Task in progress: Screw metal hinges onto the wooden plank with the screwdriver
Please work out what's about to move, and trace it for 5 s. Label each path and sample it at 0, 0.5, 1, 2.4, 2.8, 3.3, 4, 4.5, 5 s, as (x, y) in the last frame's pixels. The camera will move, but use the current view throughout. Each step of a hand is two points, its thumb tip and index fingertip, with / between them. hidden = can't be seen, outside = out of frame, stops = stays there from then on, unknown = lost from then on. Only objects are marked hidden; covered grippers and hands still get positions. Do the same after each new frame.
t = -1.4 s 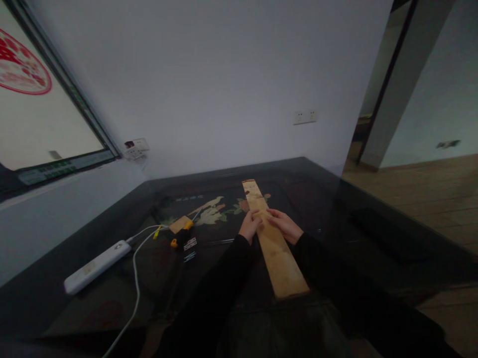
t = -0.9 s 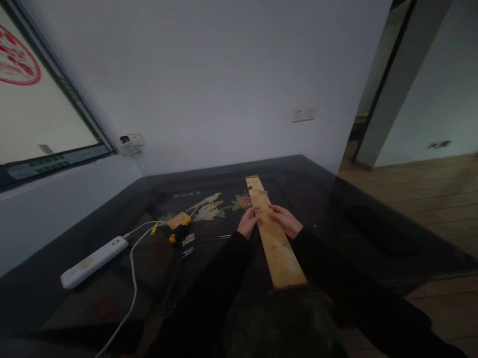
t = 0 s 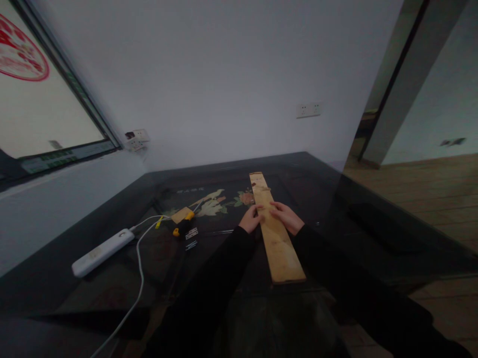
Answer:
yellow and black screwdriver: (187, 220) (188, 217) (186, 218) (297, 199) (305, 206) stops
small wooden block: (181, 215) (181, 215) (181, 215) (181, 215) (181, 215) (181, 215) (181, 215) (184, 213) (197, 213)
left hand: (264, 217)/(263, 208) (185, 218)/(185, 214) (187, 221)/(184, 220) (271, 228)/(274, 221) (269, 230)/(273, 222) (270, 230)/(274, 222) (240, 208)/(244, 202) (187, 217)/(182, 209) (200, 217)/(198, 207)
right hand: (269, 211)/(268, 204) (269, 210)/(268, 203) (271, 208)/(271, 199) (294, 197)/(293, 199) (299, 207)/(305, 205) (297, 207)/(306, 203) (298, 197)/(299, 190) (278, 207)/(276, 205) (274, 212)/(270, 208)

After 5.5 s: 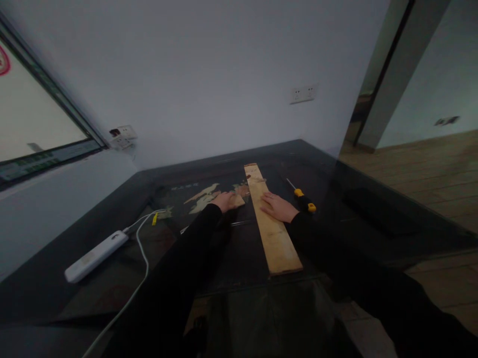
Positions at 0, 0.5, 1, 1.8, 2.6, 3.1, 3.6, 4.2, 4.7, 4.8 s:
long wooden plank: (265, 208) (269, 217) stops
metal hinge: (184, 230) (184, 230) (184, 230) (184, 230) (184, 230) (187, 230) (198, 234) (247, 207) (255, 207) (255, 207)
bunch of small screws: (187, 243) (187, 243) (187, 243) (218, 231) (239, 227) stops
left hand: (237, 207)/(236, 197) (242, 205)/(243, 193) (185, 216)/(188, 210) (221, 234)/(220, 233) (215, 217)/(216, 214) (190, 232)/(184, 230) (201, 232)/(198, 232) (249, 206)/(246, 209) (247, 222)/(247, 219) (247, 225)/(248, 222)
right hand: (261, 208)/(261, 198) (264, 219)/(263, 207) (264, 221)/(263, 209) (264, 221)/(262, 209) (265, 221)/(262, 208) (264, 221)/(262, 209) (265, 221)/(263, 208) (248, 201)/(252, 209) (254, 200)/(259, 205) (254, 200)/(260, 205)

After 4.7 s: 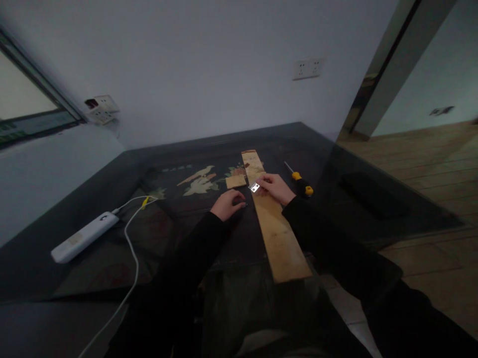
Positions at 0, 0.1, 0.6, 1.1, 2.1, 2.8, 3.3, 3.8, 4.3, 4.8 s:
metal hinge: (255, 187) (255, 187) (251, 189) (248, 194) (246, 192) stops
left hand: (244, 204)/(243, 201) (244, 207)/(245, 204) (250, 215)/(251, 209) (246, 192)/(246, 197) (246, 194)/(244, 191) (245, 193)/(244, 190) (245, 194)/(245, 192) (246, 196)/(247, 188) stops
right hand: (252, 181)/(257, 187) (253, 181)/(258, 187) (250, 184)/(254, 189) (246, 190)/(249, 193) (244, 194)/(248, 198) stops

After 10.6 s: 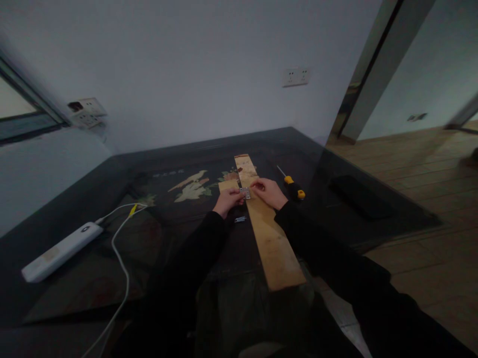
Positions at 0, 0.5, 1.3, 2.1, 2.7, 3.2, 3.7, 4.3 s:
left hand: (249, 193)/(244, 195) (249, 196)/(242, 193) (246, 198)/(239, 193) (247, 195)/(243, 192) (248, 197)/(243, 193) (248, 198)/(244, 192) (243, 201)/(242, 192) (246, 197)/(243, 193)
right hand: (253, 189)/(250, 188) (247, 198)/(246, 193) (246, 198)/(245, 193) (246, 200)/(245, 194) (247, 200)/(246, 193) (247, 198)/(247, 197) (238, 222)/(236, 220) (236, 223)/(237, 222)

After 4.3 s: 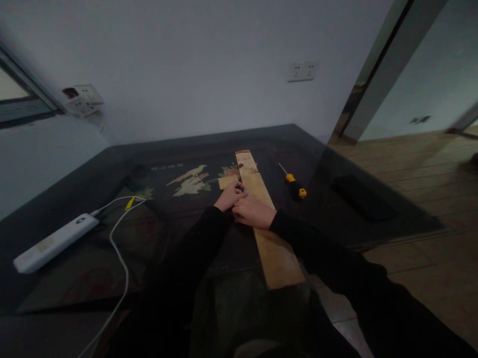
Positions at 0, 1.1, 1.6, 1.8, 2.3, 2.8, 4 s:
single small screw: hidden (248, 176) (244, 186) stops
right hand: (236, 219)/(237, 218) (248, 176)/(248, 172) (245, 186)/(246, 184) stops

